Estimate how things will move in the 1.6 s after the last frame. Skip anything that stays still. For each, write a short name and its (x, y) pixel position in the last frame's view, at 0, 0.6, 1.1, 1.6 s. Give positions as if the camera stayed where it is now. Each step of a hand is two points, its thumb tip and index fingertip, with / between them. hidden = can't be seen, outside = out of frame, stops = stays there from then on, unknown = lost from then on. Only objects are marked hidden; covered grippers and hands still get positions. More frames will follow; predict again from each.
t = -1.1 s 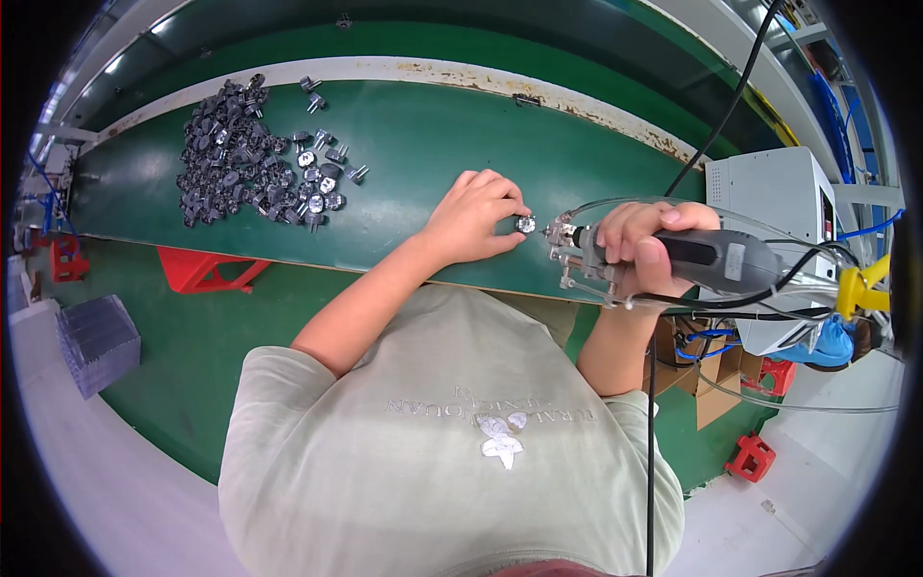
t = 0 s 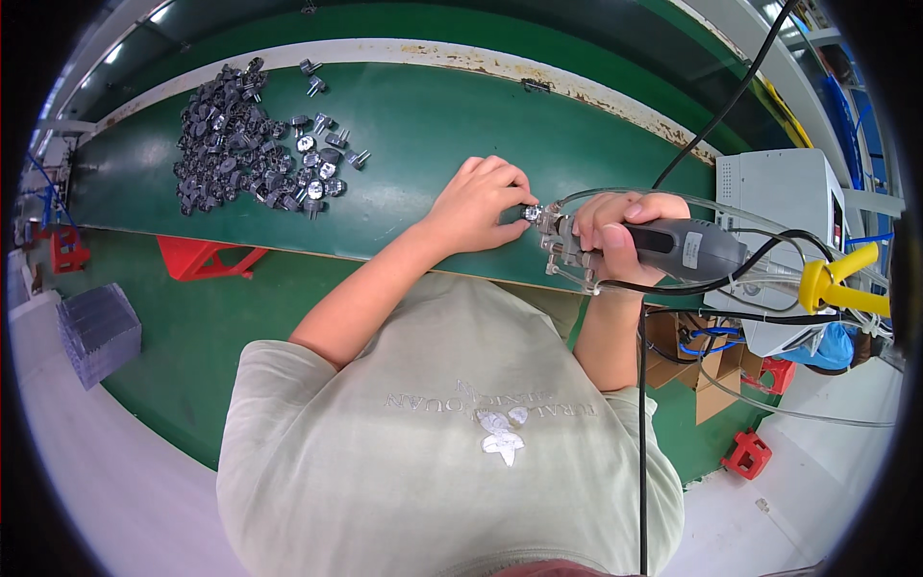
gray electric screwdriver with screw feeder: (666, 245) (714, 274) (692, 244) (669, 232)
small black plug with metal prongs: (531, 213) (523, 212) (475, 6) outside
left hand: (520, 223)/(530, 206) (516, 222)/(520, 206) (453, 45)/(447, 7) (373, 105)/(356, 86)
right hand: (596, 225)/(635, 209) (653, 265)/(690, 230) (639, 226)/(673, 208) (615, 217)/(649, 199)

